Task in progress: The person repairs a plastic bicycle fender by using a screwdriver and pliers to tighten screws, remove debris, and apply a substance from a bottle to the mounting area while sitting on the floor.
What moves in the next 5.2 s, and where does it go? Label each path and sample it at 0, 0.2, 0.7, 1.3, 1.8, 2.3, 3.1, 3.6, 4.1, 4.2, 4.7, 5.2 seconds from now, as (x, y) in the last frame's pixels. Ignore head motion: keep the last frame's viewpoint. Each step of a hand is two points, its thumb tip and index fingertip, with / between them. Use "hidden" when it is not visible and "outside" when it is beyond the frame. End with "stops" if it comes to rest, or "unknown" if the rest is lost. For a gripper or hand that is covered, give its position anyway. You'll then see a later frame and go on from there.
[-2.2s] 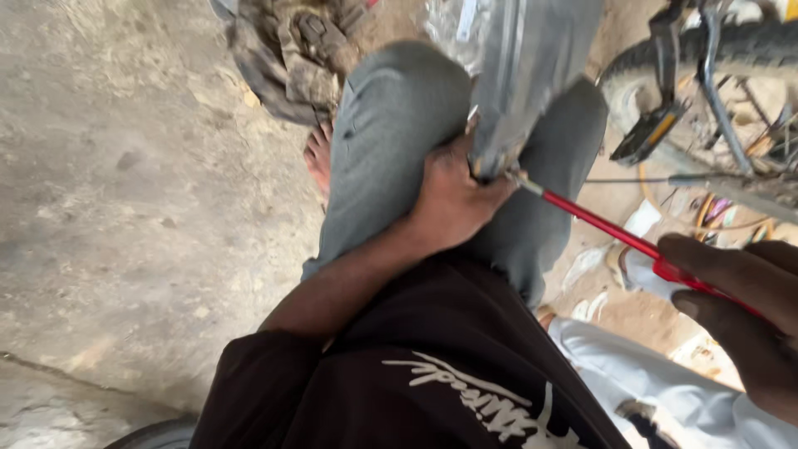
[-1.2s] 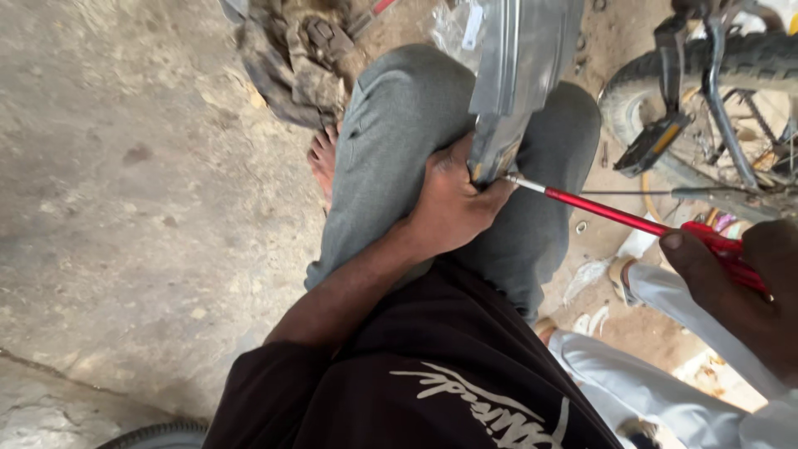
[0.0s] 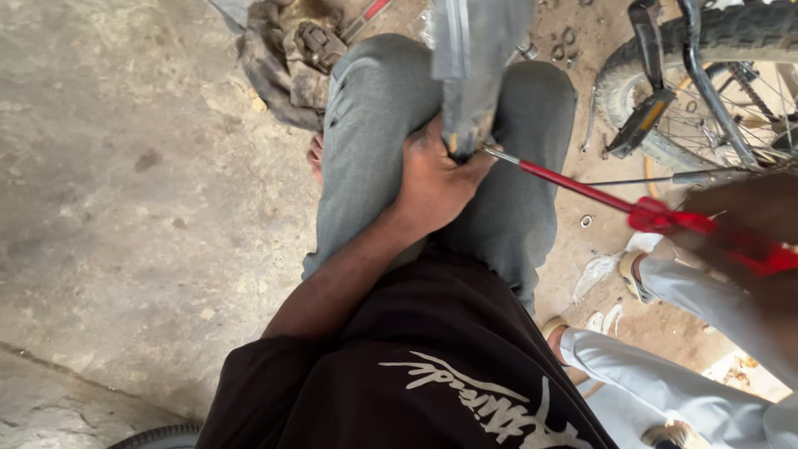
gray plastic bicycle fender: (474, 70) (469, 73) (465, 74) (462, 76) (472, 71) (468, 78) (450, 76) (452, 75) (438, 72) (439, 71) (427, 74) (390, 74)
red screwdriver: (636, 211) (621, 211) (624, 202) (618, 214) (637, 212) (619, 207) (606, 183) (623, 197) (600, 212) (593, 194) (605, 194) (600, 203)
left hand: (492, 149)/(481, 126) (491, 152)/(481, 127) (486, 156)/(478, 137) (487, 154)/(477, 135) (489, 155)/(466, 124) (487, 157)/(469, 125) (476, 144)/(462, 126) (485, 144)/(468, 126) (484, 144)/(466, 135) (482, 144)/(468, 134) (477, 146)/(464, 134) (462, 148)/(457, 146)
right hand: (646, 253)/(637, 207) (655, 252)/(639, 218) (683, 230)/(672, 188) (644, 279)/(652, 225) (663, 262)/(652, 217) (671, 254)/(659, 197) (643, 244)/(637, 185) (665, 221)/(649, 192) (630, 248)/(615, 219) (625, 239)/(612, 203) (633, 229)/(623, 200) (630, 242)/(617, 185)

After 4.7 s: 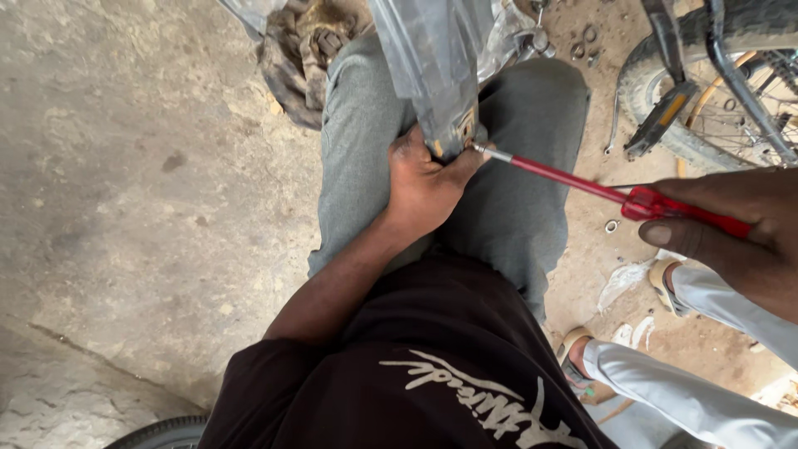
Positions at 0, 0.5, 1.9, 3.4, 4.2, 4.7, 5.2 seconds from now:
gray plastic bicycle fender: (436, 72) (399, 73) (346, 85) (344, 91) (381, 86) (357, 87) (369, 91)
red screwdriver: (617, 197) (610, 206) (576, 157) (570, 181) (594, 202) (592, 197) (599, 191)
left hand: (486, 146)/(473, 133) (470, 147)/(465, 145) (443, 154)/(436, 162) (436, 152)/(424, 153) (460, 158)/(447, 152) (450, 167)/(444, 164) (448, 166)/(440, 170)
right hand: (645, 233)/(636, 203) (640, 247)/(629, 188) (657, 170)/(616, 141) (624, 195)/(612, 181) (645, 245)/(626, 187) (637, 249)/(606, 203) (657, 204)/(626, 178)

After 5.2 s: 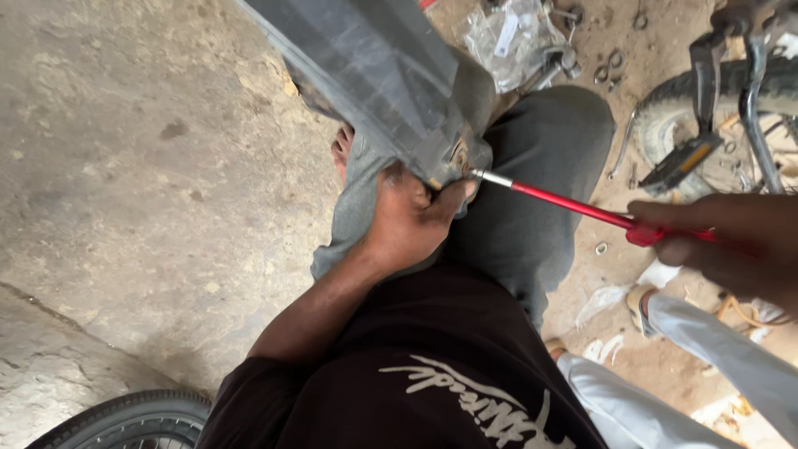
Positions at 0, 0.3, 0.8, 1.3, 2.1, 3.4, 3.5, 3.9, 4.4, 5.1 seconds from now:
gray plastic bicycle fender: (397, 92) (377, 86) (401, 77) (374, 79) (377, 81) (358, 79) (328, 69) outside outside (447, 14)
red screwdriver: (611, 218) (612, 200) (632, 202) (624, 206) (614, 210) (589, 167) (569, 126) (422, 111) (399, 174) (399, 174)
left hand: (467, 178)/(459, 181) (465, 175)/(455, 181) (470, 176)/(463, 174) (467, 166)/(461, 172) (471, 171)/(465, 172) (446, 161)/(442, 152) (417, 142)/(409, 135) (431, 3)/outside (442, 10)/outside (448, 11)/(443, 3)
right hand: (667, 239)/(640, 209) (648, 252)/(624, 207) (664, 228)/(648, 193) (626, 236)/(617, 188) (656, 240)/(638, 193) (636, 214)/(624, 157) (622, 155)/(615, 113) (411, 109)/(414, 101) (411, 102)/(415, 92) (487, 18)/(490, 1)

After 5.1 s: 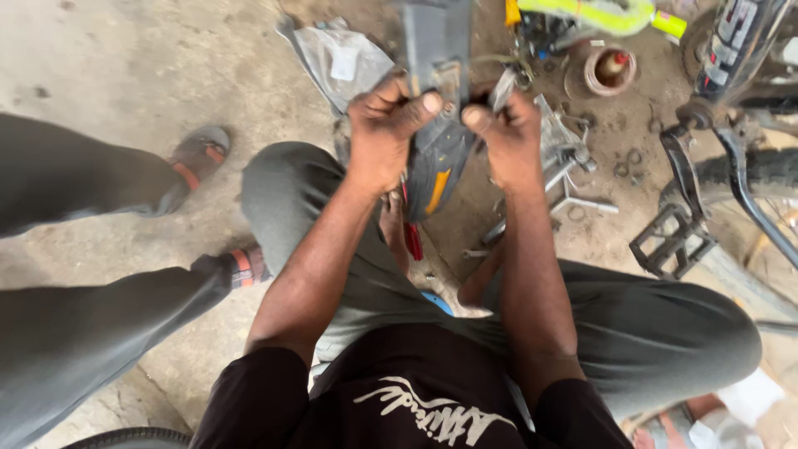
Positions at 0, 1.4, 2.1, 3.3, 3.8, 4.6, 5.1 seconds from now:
gray plastic bicycle fender: (440, 106) (538, 81) (525, 87) (489, 114) (494, 132) (501, 124) (444, 79)
metal pliers: (501, 92) (557, 135) (732, 259) (503, 206) (517, 209) (504, 213) (471, 211)
left hand: (437, 104)/(434, 99) (509, 116)/(482, 77) (504, 108)/(497, 61) (480, 100)/(483, 91) (490, 118)/(482, 112) (488, 112)/(470, 98) (464, 117)/(458, 104)
right hand: (474, 110)/(478, 98) (541, 130)/(527, 86) (650, 156)/(629, 121) (474, 213)/(472, 205) (484, 216)/(474, 212) (468, 215)/(473, 213) (457, 206)/(476, 183)

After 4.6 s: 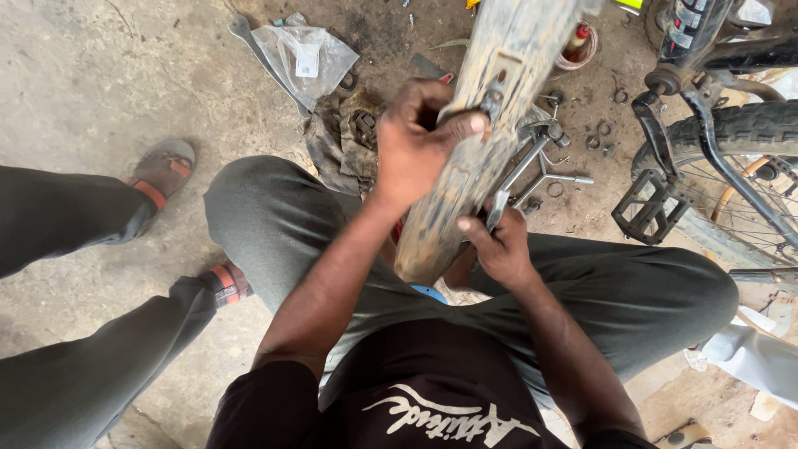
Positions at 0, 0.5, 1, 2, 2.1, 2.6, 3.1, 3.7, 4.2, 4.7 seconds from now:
gray plastic bicycle fender: (484, 125) (421, 85) (380, 67) (457, 80) (473, 89) (498, 102) (366, 71) (399, 115) (446, 120) (434, 133)
metal pliers: (495, 212) (462, 213) (453, 278) (485, 196) (484, 195) (498, 190) (736, 357) (625, 254) (567, 200) (472, 225)
left hand: (470, 116)/(450, 103) (446, 122)/(438, 109) (440, 118)/(423, 102) (442, 141)/(438, 113) (442, 146)/(440, 126) (449, 152)/(448, 142) (389, 106)/(377, 63) (366, 105)/(366, 86) (416, 125)/(423, 134) (368, 114)/(431, 93)
right hand: (460, 218)/(465, 215) (447, 210)/(465, 185) (440, 283)/(437, 261) (507, 241)/(480, 204) (511, 233)/(481, 203) (516, 219)/(496, 223) (611, 320)/(631, 271) (646, 251)/(643, 223) (490, 197)/(514, 181) (472, 211)/(473, 198)

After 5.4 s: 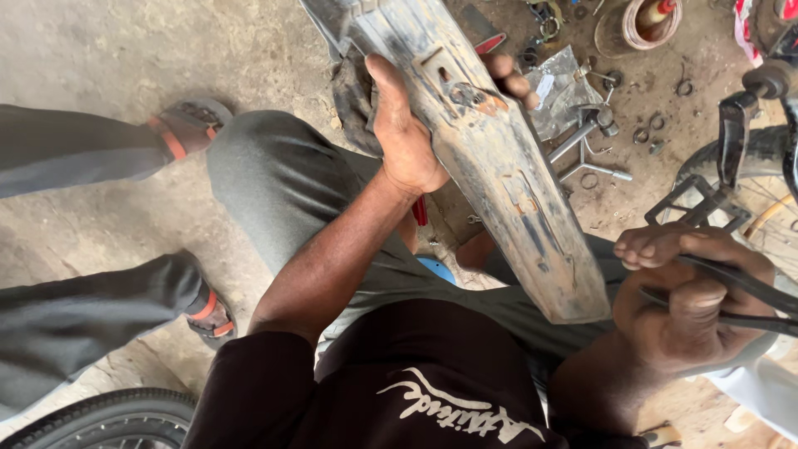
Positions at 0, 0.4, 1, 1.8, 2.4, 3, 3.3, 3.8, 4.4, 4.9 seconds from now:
gray plastic bicycle fender: (480, 137) (473, 140) (436, 100) (563, 122) (526, 131) (455, 47) (466, 36) (489, 71) (522, 158) (525, 164)
metal pliers: (742, 297) (723, 257) (680, 209) hidden hidden hidden hidden hidden hidden hidden
oil bottle with red cap: (652, 15) (652, 15) (652, 15) (652, 15) (652, 15) (652, 15) outside outside (480, 51) (328, 93)
left hand: (361, 74)/(492, 67) (365, 88)/(493, 87) (461, 163)/(474, 128) (520, 156)/(544, 91) (519, 129)/(514, 103) (435, 49)/(442, 79) (444, 49)/(453, 72) (457, 48)/(469, 63) (496, 75)/(506, 75) (496, 79)/(503, 75)
right hand: (707, 294)/(686, 247) (666, 250)/(652, 213) (612, 212)/(610, 185) (528, 197)/(484, 188) (517, 162)/(475, 163) (623, 69)/(627, 70) (670, 13)/(681, 21) outside (628, 143)/(723, 81) (567, 169)/(642, 115)

